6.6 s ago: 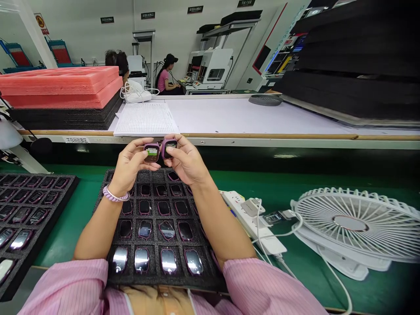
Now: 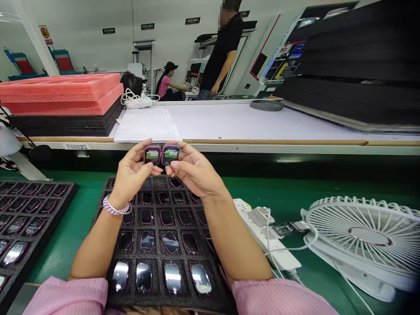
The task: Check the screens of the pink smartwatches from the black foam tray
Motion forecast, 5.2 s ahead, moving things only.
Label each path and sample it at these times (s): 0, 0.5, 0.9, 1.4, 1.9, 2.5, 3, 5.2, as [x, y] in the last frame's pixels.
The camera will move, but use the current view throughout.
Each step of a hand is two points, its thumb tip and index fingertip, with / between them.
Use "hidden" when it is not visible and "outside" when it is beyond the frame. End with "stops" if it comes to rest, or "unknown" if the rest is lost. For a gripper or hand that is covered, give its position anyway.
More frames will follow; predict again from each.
pink smartwatch: [152, 156] [155, 158] [152, 150] [147, 78] [149, 63] [142, 60] [143, 89] hidden
pink smartwatch: [171, 155] [171, 157] [170, 155] [198, 47] [200, 24] hidden [213, 75] hidden
left hand: [157, 163]/[152, 140] [155, 159]/[154, 143] [149, 155]/[151, 133] [152, 102]/[148, 55] [161, 88]/[148, 36] [158, 83]/[141, 33] [160, 107]/[142, 64] unknown
right hand: [168, 166]/[167, 144] [165, 159]/[167, 146] [166, 153]/[166, 137] [196, 36]/[181, 50] [178, 77]/[176, 38] [179, 80]/[177, 37] [185, 116]/[181, 74] unknown

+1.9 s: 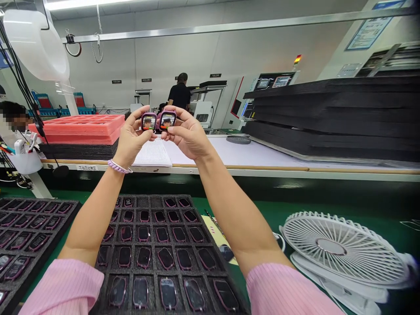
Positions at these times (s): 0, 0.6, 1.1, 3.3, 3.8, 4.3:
pink smartwatch: [149, 123] [145, 121] [146, 135] hidden [145, 184] [146, 201]
pink smartwatch: [167, 121] [169, 122] [171, 139] hidden [159, 188] [158, 196]
left hand: [156, 133]/[149, 108] [154, 131]/[145, 107] [155, 143]/[145, 121] unknown
right hand: [165, 130]/[164, 110] [165, 132]/[164, 111] [170, 149]/[167, 127] unknown

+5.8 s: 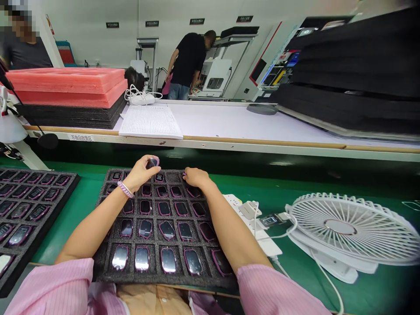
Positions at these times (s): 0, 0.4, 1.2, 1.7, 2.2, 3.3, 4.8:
pink smartwatch: [153, 163] [146, 151] stops
pink smartwatch: [186, 176] [174, 145] [160, 151] [163, 149] [162, 150] [165, 150] [163, 152]
left hand: [160, 168]/[158, 160] [158, 153]/[155, 140] [152, 152]/[146, 137] stops
right hand: [183, 176]/[184, 175] [172, 138]/[168, 141] [164, 153]/[157, 141] [166, 150]/[160, 137] [167, 152]/[159, 138] [170, 151]/[163, 138] [167, 153]/[161, 140]

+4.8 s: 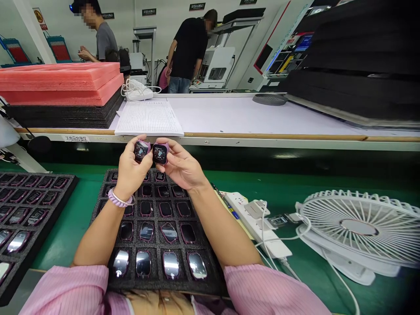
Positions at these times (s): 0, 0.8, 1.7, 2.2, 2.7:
pink smartwatch: [142, 151] [147, 148] [148, 150] [150, 149] [152, 152]
pink smartwatch: [160, 153] [163, 148] [165, 150] stops

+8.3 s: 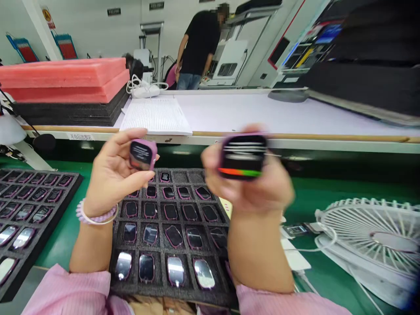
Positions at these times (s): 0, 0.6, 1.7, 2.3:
pink smartwatch: [142, 154] [161, 149] [159, 99] [161, 53]
pink smartwatch: [243, 156] [184, 147] [186, 95] [203, 39]
left hand: [162, 169]/[144, 131] [165, 156]/[161, 133] [157, 112]/[158, 77] [176, 76]/[161, 14]
right hand: [231, 167]/[202, 137] [179, 158]/[178, 135] [196, 70]/[183, 76] [196, 61]/[192, 9]

